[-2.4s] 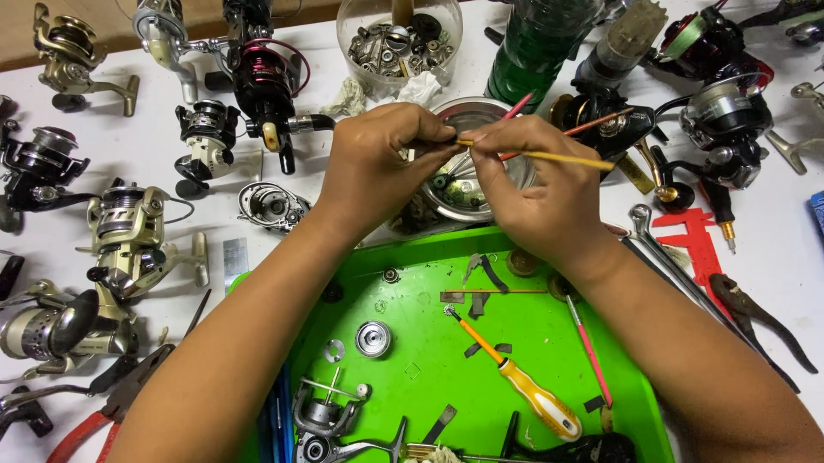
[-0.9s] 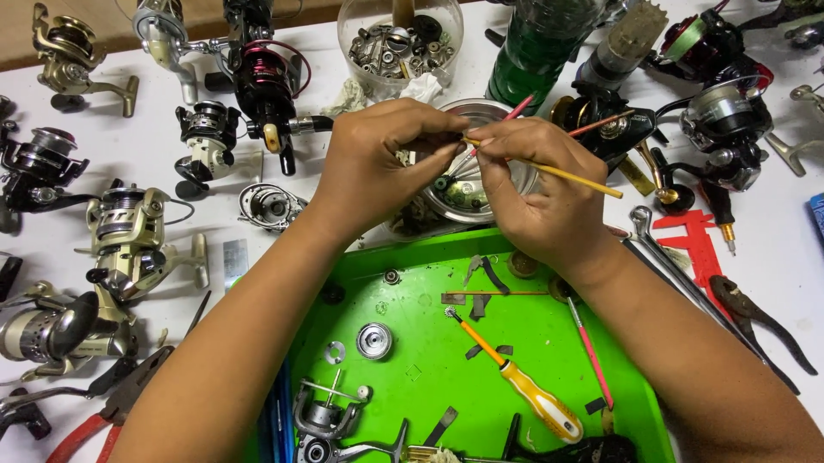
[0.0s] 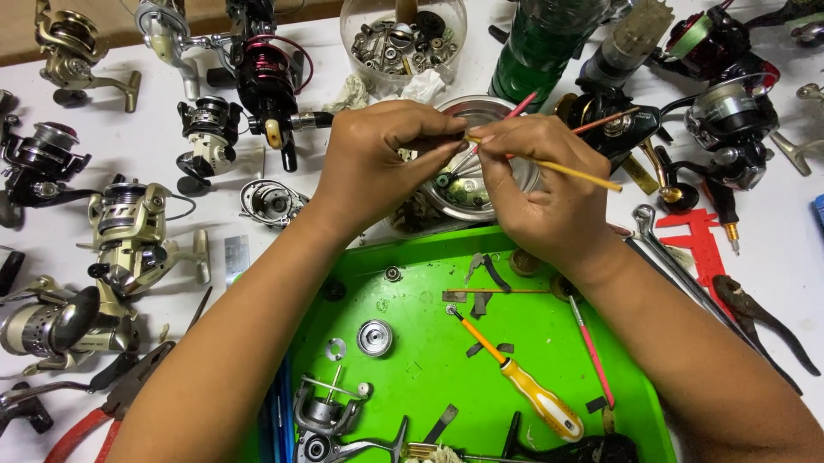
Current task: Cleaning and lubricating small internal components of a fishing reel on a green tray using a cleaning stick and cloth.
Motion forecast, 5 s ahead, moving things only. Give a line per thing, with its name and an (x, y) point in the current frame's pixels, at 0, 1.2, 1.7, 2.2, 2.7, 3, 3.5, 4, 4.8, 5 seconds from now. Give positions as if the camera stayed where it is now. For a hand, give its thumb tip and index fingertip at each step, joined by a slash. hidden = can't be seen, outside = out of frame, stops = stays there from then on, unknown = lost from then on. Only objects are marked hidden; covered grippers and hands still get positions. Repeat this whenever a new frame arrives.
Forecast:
yellow wooden cleaning stick: (546, 165) (562, 148) (543, 161) (540, 161) (543, 156) (541, 161) (544, 164) (536, 162) (549, 153) (539, 159)
left hand: (464, 146)/(459, 131) (468, 155)/(456, 136) (467, 155)/(461, 136) (467, 161)/(466, 141) (467, 157)/(469, 139) (466, 155)/(467, 137) (467, 155)/(468, 138) (463, 153)/(474, 137) (457, 154)/(482, 130) (458, 153)/(478, 129)

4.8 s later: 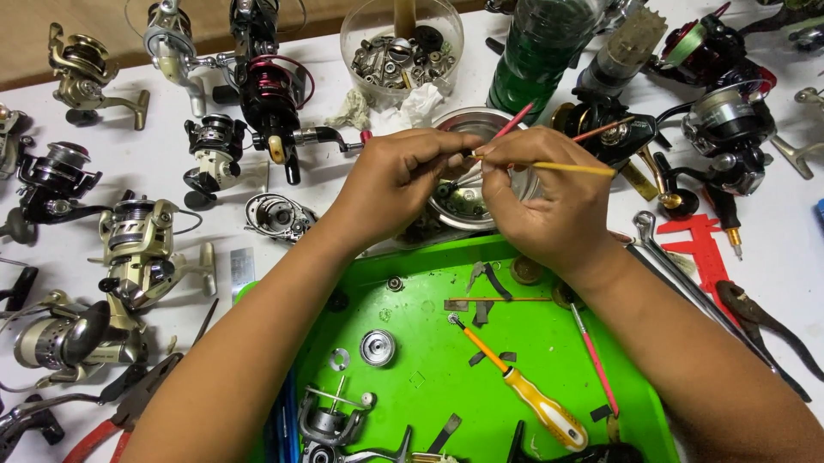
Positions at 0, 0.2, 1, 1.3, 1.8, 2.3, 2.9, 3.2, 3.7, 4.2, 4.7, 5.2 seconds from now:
yellow wooden cleaning stick: (543, 165) (534, 170) (546, 170) (537, 173) (538, 170) (538, 173) (541, 170) (539, 170) (538, 170) (537, 168) (543, 165) (582, 148)
right hand: (490, 159)/(490, 163) (482, 159)/(484, 163) (491, 156)/(492, 158) (481, 160)/(485, 163) (483, 156)/(485, 160) (483, 157)/(486, 160) (484, 149)/(482, 159) (486, 152)/(484, 162) (486, 151)/(482, 160) (486, 154)/(481, 166) (491, 148)/(485, 157) (515, 147)/(516, 149)

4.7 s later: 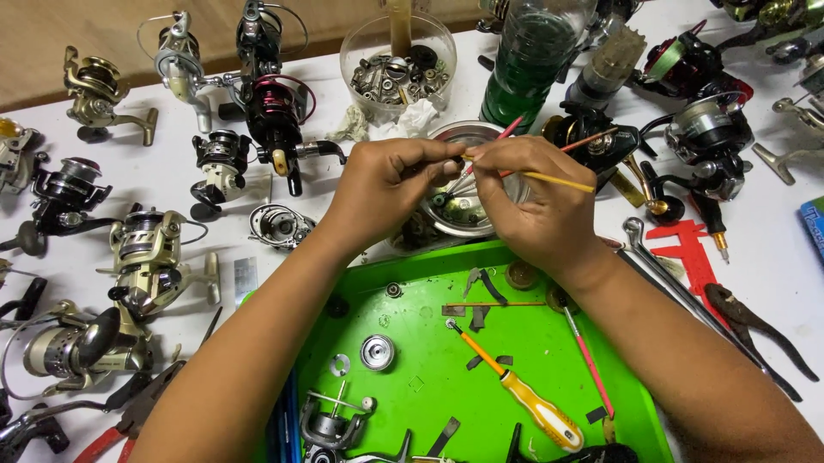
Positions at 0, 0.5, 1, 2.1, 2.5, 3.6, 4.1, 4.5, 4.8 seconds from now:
yellow wooden cleaning stick: (529, 174) (564, 157) (566, 158) (532, 165) (489, 207) (493, 175) (512, 169) (488, 176) (467, 181)
long red-orange paintbrush: (569, 147) (569, 147) (569, 147) (569, 147) (569, 147) (569, 147) (569, 147) (486, 152) (566, 114)
small metal reel bearing: (460, 159) (461, 171) (455, 168) (447, 158) stops
left hand: (454, 168)/(460, 156) (454, 181)/(460, 157) (455, 183)/(456, 158) (447, 167)/(456, 153) (443, 160)/(450, 149) (447, 164)/(448, 147) (449, 168)/(449, 154) (443, 170)/(449, 147) (442, 172)/(445, 148)
right hand: (481, 158)/(475, 167) (503, 158)/(504, 160) (501, 160)/(505, 162) (491, 182)/(483, 176) (487, 209)/(468, 201) (556, 166)/(539, 151) (551, 173)/(543, 162) (463, 178)/(458, 171) (495, 146)/(492, 138)

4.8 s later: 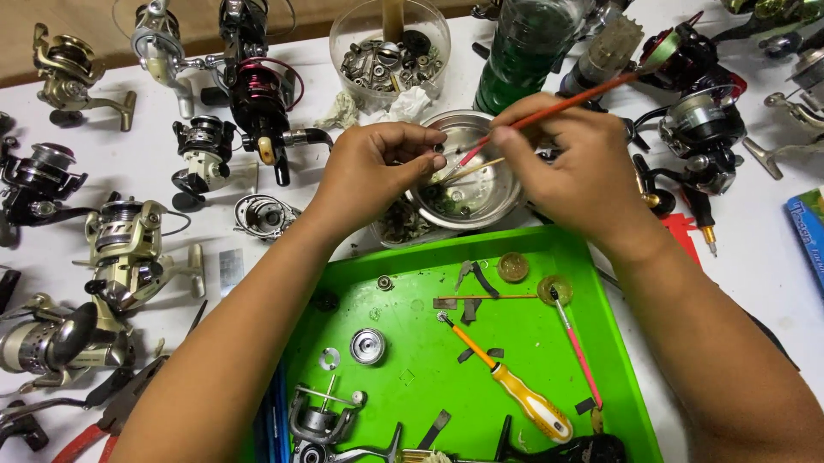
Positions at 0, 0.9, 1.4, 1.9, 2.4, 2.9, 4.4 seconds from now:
long red-orange paintbrush: (566, 103) (556, 153) (544, 168) (564, 115) (520, 162) (535, 142) (577, 122)
small metal reel bearing: (439, 148) (441, 151) (442, 153) (449, 162) (451, 163) (451, 164) (449, 156)
left hand: (435, 162)/(439, 137) (447, 165)/(445, 144) (447, 166)/(444, 150) (451, 173)/(453, 154) (455, 175)/(452, 158) (459, 175)/(453, 159) (449, 167)/(452, 148)
right hand: (491, 136)/(488, 127) (479, 155)/(488, 147) (472, 162)/(490, 155) (492, 144)/(492, 136) (466, 170)/(470, 150) (477, 156)/(487, 138) (503, 145)/(516, 128)

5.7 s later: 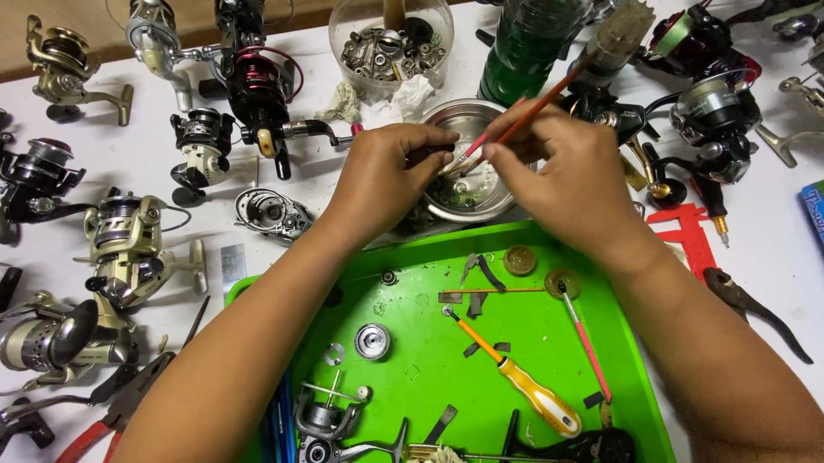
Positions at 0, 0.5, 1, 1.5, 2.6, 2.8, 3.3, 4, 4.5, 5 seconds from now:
long red-orange paintbrush: (534, 109) (501, 137) (565, 120) (544, 132) (558, 86) (535, 144) (578, 98) (562, 121) (581, 91) (576, 93)
right hand: (490, 146)/(490, 136) (475, 167)/(473, 160) (491, 136)/(494, 135) (486, 141)/(500, 131) (499, 131)/(495, 102) (471, 155)/(487, 142) (505, 130)/(504, 95) (496, 137)/(506, 120) (510, 128)/(506, 95) (504, 124)/(508, 109)

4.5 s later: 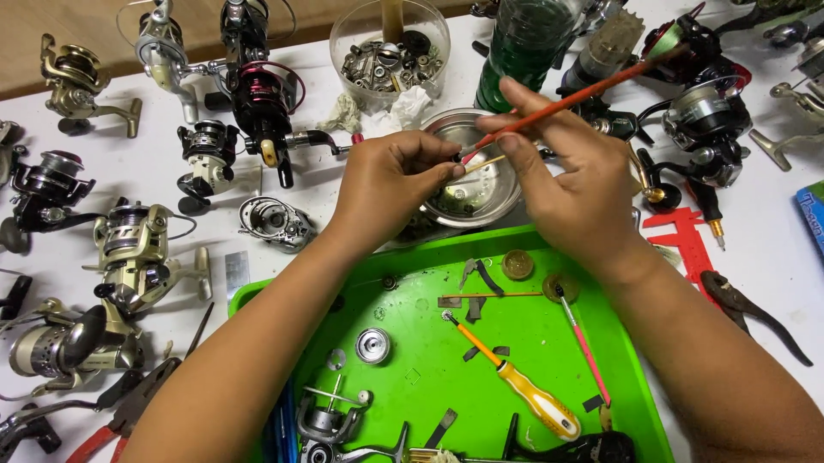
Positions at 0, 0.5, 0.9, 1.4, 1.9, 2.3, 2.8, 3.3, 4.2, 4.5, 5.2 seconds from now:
long red-orange paintbrush: (569, 102) (566, 103) (576, 95) (548, 165) (595, 75) (515, 140) (532, 153) (479, 193) stops
small metal reel bearing: (457, 158) (457, 160) (452, 154) (454, 154) (448, 149) (445, 148) (445, 161) (453, 167) (457, 139) hidden hidden
tattered off-white cloth: (443, 458) (443, 458) (443, 458) (443, 458) (443, 458) (443, 458) (443, 458) (443, 458) (490, 229) (481, 202) (488, 151)
left hand: (460, 169)/(457, 153) (458, 171)/(457, 153) (456, 166)/(453, 149) (459, 166)/(453, 152) (451, 161)/(453, 134) (448, 159)/(450, 132) (446, 174)/(453, 161) (455, 176)/(459, 161) (457, 148)/(462, 132) (458, 148)/(467, 131) (474, 166)/(487, 140)
right hand: (503, 137)/(498, 106) (498, 134)/(501, 119) (506, 130)/(501, 99) (473, 157)/(492, 148) (527, 110)/(529, 99) (527, 121)/(543, 99) (557, 137)/(569, 101) (533, 335)/(508, 326) (497, 192)/(502, 185) (478, 137)/(474, 135) (503, 145)/(492, 125)

